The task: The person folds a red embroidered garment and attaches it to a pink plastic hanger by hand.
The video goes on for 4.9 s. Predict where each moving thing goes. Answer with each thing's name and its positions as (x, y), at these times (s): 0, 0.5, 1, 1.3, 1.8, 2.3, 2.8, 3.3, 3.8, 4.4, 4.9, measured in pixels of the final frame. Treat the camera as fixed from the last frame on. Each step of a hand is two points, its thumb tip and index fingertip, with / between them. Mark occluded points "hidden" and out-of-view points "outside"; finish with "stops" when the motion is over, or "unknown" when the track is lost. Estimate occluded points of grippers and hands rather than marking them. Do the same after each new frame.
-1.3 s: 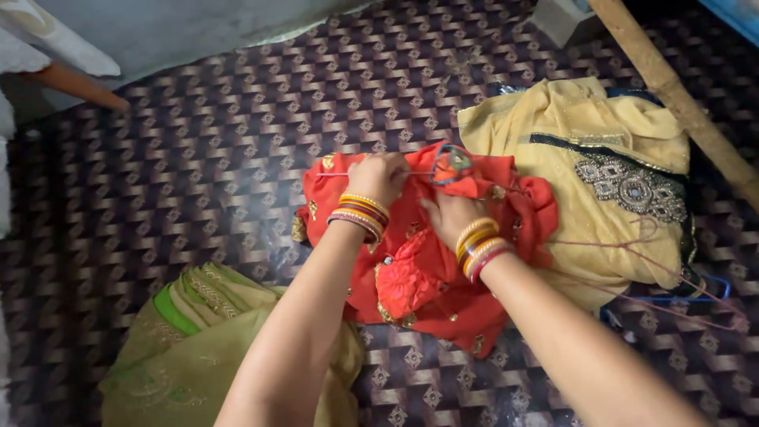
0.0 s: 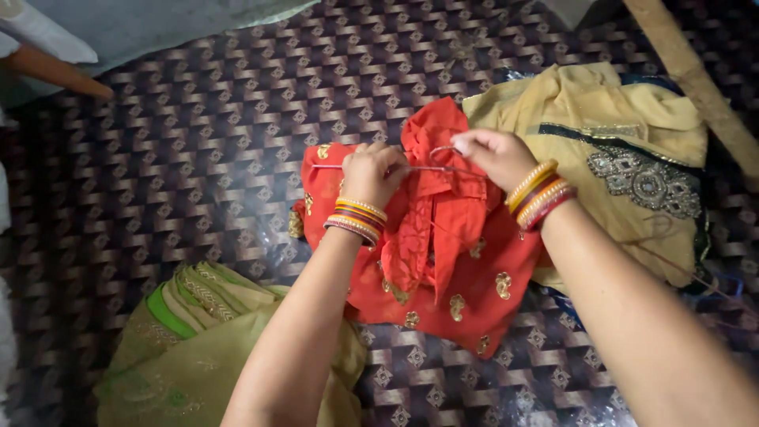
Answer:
red embroidered garment: (421, 243) (433, 235) (547, 173) (587, 169) (572, 190) (579, 170) (597, 164) (579, 160) (590, 170) (553, 229) (529, 144)
pink plastic hanger: (436, 167) (456, 138) outside outside (625, 3) outside outside outside outside (618, 11) outside
left hand: (404, 170)/(400, 167) (417, 144)/(411, 140) (509, 11)/outside (589, 47)/(545, 39) (495, 38)/(486, 34) (379, 41)/(370, 21) (566, 107)/(530, 97) (534, 76)/(529, 58) (642, 170)/(659, 124) (475, 51)/(472, 48) (458, 34)/(465, 25)
right hand: (460, 148)/(454, 143) (505, 172)/(507, 164) (698, 48)/(699, 45) outside (753, 72)/(752, 70) outside outside (744, 67)/(728, 78) (744, 69)/(731, 73) (746, 57)/outside (571, 160)/(747, 36)

